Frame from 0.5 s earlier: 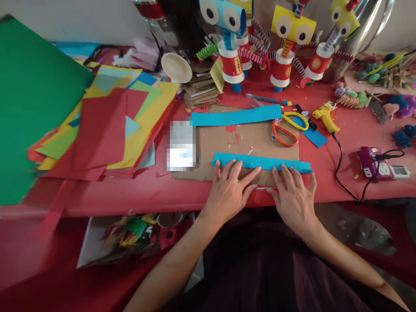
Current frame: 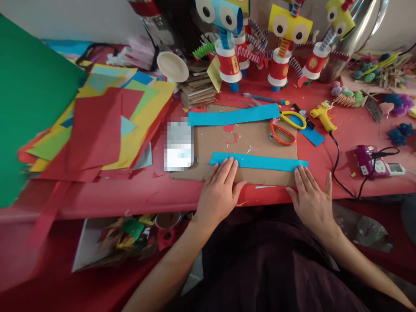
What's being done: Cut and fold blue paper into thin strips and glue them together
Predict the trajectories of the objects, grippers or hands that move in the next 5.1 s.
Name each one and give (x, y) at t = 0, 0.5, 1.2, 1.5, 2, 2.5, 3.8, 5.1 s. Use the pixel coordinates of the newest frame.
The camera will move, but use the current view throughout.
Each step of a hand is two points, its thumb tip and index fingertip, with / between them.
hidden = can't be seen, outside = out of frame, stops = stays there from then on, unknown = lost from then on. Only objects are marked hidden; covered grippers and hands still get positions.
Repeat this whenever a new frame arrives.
left hand: (241, 181)/(239, 159) (240, 181)/(230, 158) (270, 185)/(271, 166) (264, 184)/(265, 166) (249, 170)/(251, 164) (255, 161)/(260, 159) (254, 164)/(263, 161) (254, 165)/(262, 161)
right hand: (289, 186)/(292, 168) (292, 188)/(296, 168) (286, 185)/(287, 167) (278, 184)/(273, 169) (276, 182)/(275, 170) (276, 161)/(274, 159) (298, 168)/(283, 165) (313, 172)/(302, 162)

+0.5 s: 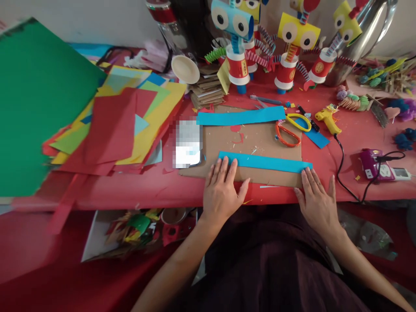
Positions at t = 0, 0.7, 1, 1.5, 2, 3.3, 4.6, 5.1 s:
left hand: (245, 181)/(237, 158) (274, 185)/(275, 167) (268, 184)/(269, 167) (254, 169)/(256, 164) (260, 162)/(264, 159) (259, 165)/(268, 162) stops
right hand: (296, 189)/(300, 170) (290, 186)/(291, 169) (281, 184)/(277, 170) (280, 183)/(279, 170) (280, 162)/(279, 160) (302, 170)/(287, 166) (317, 174)/(306, 163) (312, 170)/(301, 167)

